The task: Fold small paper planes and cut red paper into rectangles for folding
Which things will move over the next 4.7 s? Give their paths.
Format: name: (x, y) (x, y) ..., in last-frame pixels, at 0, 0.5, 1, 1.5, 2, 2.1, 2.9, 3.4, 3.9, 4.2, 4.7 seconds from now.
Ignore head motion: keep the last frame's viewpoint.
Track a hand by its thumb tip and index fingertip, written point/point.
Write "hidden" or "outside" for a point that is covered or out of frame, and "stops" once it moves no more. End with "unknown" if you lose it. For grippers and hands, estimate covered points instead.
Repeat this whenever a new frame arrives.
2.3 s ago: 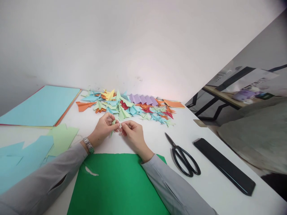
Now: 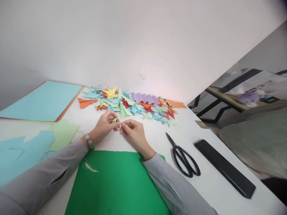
right hand: (121, 123)/(121, 126) (122, 124)/(121, 126) (123, 125)/(120, 124) (122, 126)/(120, 129) (122, 126)/(120, 128) (122, 126)/(120, 129) (123, 126)/(120, 129) (121, 127)/(122, 131) (119, 128)/(119, 132) (120, 129)/(120, 132) (123, 122)/(123, 129)

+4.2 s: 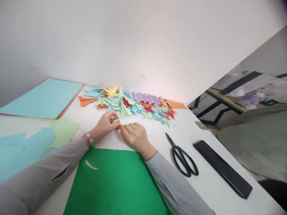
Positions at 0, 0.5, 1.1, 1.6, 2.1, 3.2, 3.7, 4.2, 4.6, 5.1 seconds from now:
right hand: (120, 127)/(120, 131) (123, 121)/(123, 128) (121, 123)/(123, 125) (123, 123)/(119, 122) (123, 124)/(119, 123) (123, 124)/(122, 125) (123, 124)/(122, 127) (124, 123)/(122, 126) (125, 124)/(122, 127) (123, 125)/(118, 125)

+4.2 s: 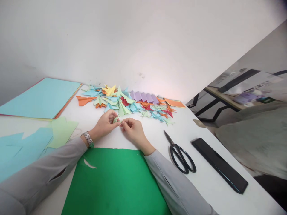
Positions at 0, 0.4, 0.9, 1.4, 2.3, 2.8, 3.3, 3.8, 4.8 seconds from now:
right hand: (122, 122)/(120, 125) (124, 123)/(121, 126) (122, 124)/(116, 124) (122, 119)/(120, 124) (121, 120)/(121, 124) (121, 120)/(121, 124) (121, 119)/(121, 124) (121, 120)/(122, 125) (109, 132)/(116, 134)

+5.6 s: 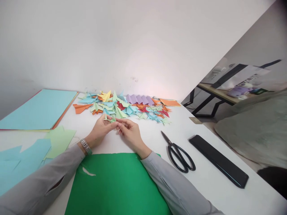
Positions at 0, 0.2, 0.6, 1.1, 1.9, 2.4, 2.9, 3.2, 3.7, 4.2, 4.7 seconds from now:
small light green paper plane: (111, 120) (116, 123) (120, 125) (119, 127) (121, 127) stops
left hand: (118, 122)/(111, 120) (113, 116)/(113, 121) (120, 126)/(117, 127) (121, 124)/(115, 125) (120, 126)/(116, 125) (120, 128)/(118, 125) (119, 126)/(119, 125) (120, 127)/(118, 126) (118, 128)/(116, 124) (116, 121)/(117, 121) (118, 121)/(118, 125)
right hand: (117, 123)/(115, 121) (122, 121)/(122, 119) (125, 119)/(124, 118) stops

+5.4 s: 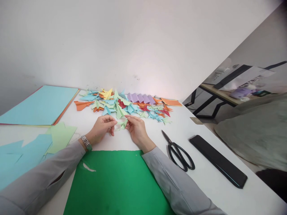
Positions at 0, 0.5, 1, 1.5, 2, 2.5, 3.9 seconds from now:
small light green paper plane: (122, 124) (123, 124) (123, 125) (119, 127) (115, 125) (114, 125) (113, 128)
left hand: (121, 122)/(115, 124) (119, 120)/(115, 123) (118, 116)/(117, 120) (124, 129)/(120, 125) (119, 121)/(114, 117) (119, 121)/(115, 118) (120, 122)/(116, 125)
right hand: (127, 117)/(126, 116) (127, 117)/(126, 115) (127, 117)/(125, 115) (122, 119)/(120, 116) (117, 125)/(120, 123) (115, 126)/(119, 125) (118, 123)/(119, 124)

